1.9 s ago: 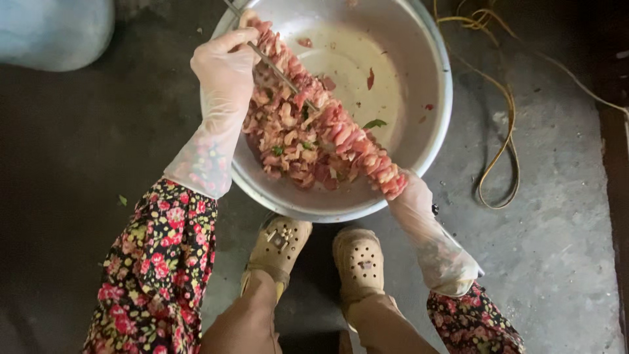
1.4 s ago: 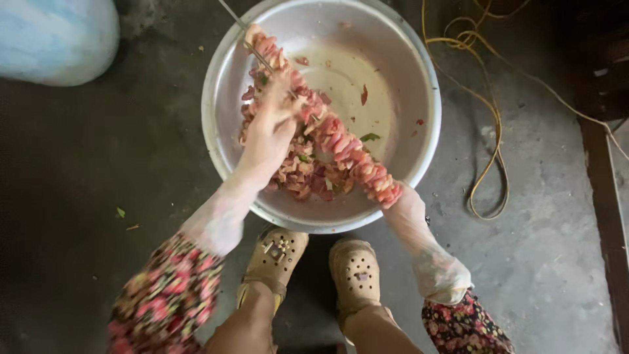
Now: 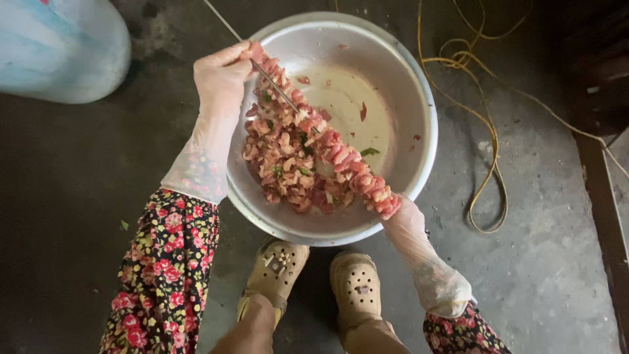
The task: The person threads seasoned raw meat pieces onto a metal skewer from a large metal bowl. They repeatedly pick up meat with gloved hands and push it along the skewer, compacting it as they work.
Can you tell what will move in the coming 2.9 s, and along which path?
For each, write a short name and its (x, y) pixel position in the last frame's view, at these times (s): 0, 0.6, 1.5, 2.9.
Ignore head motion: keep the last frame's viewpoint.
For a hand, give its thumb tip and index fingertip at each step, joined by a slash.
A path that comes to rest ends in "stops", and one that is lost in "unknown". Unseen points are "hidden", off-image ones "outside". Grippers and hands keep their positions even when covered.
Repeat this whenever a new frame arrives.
raw meat piece: hidden hidden (290, 156) (240, 49)
left hand: (250, 59)/(251, 45) (313, 128)/(324, 107) (300, 163)/(303, 159) (240, 43)/(251, 37)

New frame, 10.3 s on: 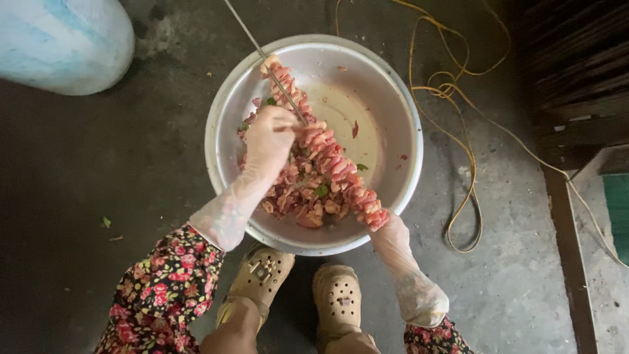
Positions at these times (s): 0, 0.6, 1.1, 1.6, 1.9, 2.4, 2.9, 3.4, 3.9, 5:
raw meat piece: hidden hidden hidden hidden hidden hidden (294, 180) (260, 83) (264, 70) hidden
left hand: (290, 135)/(298, 120) (258, 178)/(255, 175) (262, 127)/(271, 114) (259, 66)/(265, 64) (266, 63)/(275, 64) (293, 169)/(302, 162) (295, 187)/(296, 185) (255, 84)/(260, 73) (263, 67)/(276, 56) (267, 153)/(271, 140)

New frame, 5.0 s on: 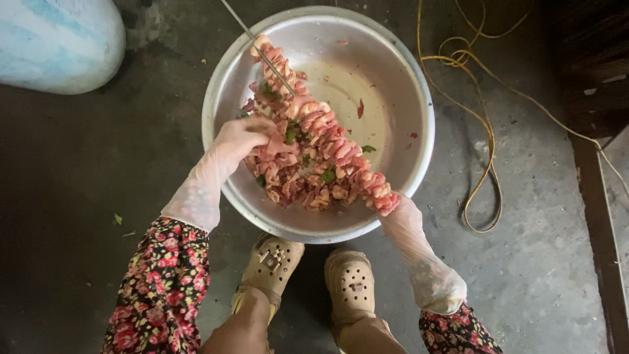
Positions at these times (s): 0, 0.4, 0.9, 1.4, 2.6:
raw meat piece: (274, 141) (279, 154) (276, 142) (269, 121) (244, 56)
left hand: (268, 142)/(272, 128) (273, 156)/(272, 148) (278, 150)/(281, 140) (276, 129)/(276, 125) (256, 72)/(250, 33)

